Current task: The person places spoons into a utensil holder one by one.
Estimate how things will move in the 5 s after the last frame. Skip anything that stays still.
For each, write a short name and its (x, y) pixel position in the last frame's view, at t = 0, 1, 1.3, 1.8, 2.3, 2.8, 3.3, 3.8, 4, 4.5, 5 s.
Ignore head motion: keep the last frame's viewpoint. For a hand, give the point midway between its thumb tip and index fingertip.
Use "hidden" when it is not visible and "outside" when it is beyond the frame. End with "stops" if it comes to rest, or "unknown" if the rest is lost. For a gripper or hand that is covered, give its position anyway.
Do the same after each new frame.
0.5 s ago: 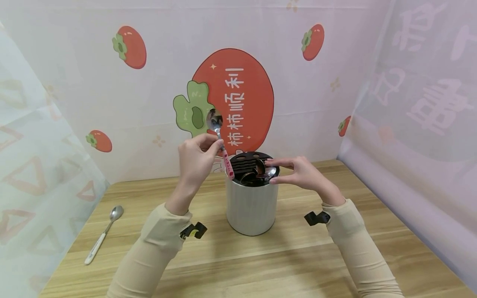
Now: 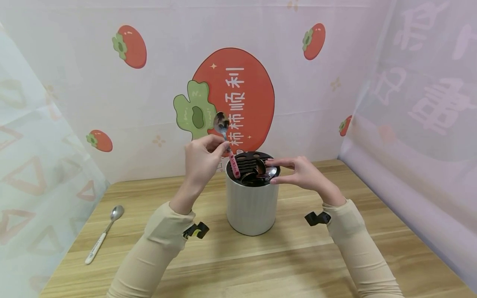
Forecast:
spoon with pink handle: (229, 147) (233, 157) (233, 161) (235, 164) (238, 167) hidden hidden hidden hidden hidden hidden
left hand: (228, 144) (232, 155) (233, 159) (235, 164) (235, 168) (222, 166) (207, 173) (190, 180) (184, 182) (168, 187) (151, 194)

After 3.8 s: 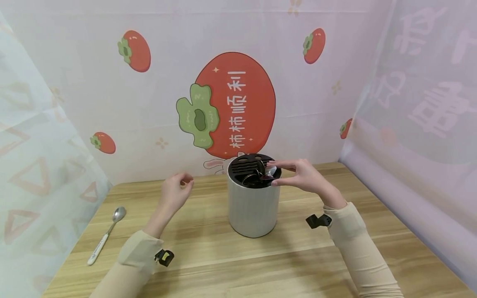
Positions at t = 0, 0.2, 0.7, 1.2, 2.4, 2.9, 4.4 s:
left hand: (192, 181) (186, 183) (170, 188) (154, 195) (119, 212) (108, 223) (110, 232)

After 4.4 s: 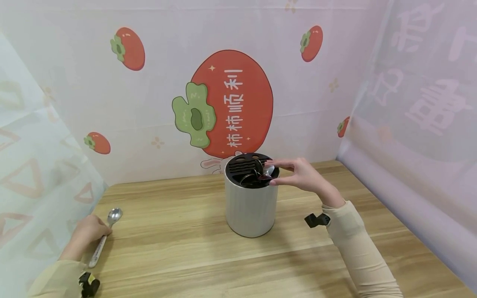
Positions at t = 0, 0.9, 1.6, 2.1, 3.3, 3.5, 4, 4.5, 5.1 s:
spoon with white handle: (105, 237) (105, 238) (110, 232) (117, 227) (135, 218) (139, 215) (147, 211) (158, 208) (171, 201)
left hand: (105, 235) (106, 235) (109, 229) (117, 224) (137, 212) (140, 210) (148, 206) (158, 201) (171, 193)

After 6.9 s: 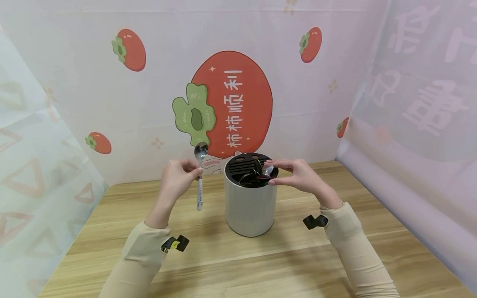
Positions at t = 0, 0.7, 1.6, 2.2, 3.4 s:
spoon with white handle: (200, 176) (209, 168) (218, 160) (224, 154) (230, 145)
left hand: (200, 171) (209, 165) (218, 156) (224, 151) (230, 143)

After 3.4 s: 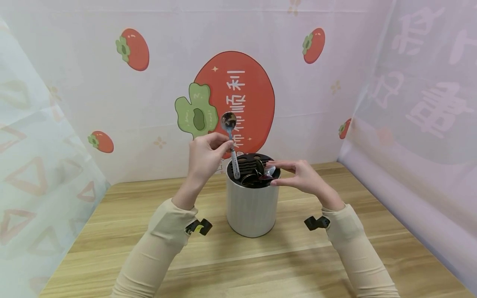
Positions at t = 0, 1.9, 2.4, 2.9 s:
spoon with white handle: (233, 146) (237, 166) (237, 168) hidden
left hand: (232, 143) (237, 166) (236, 170) unknown

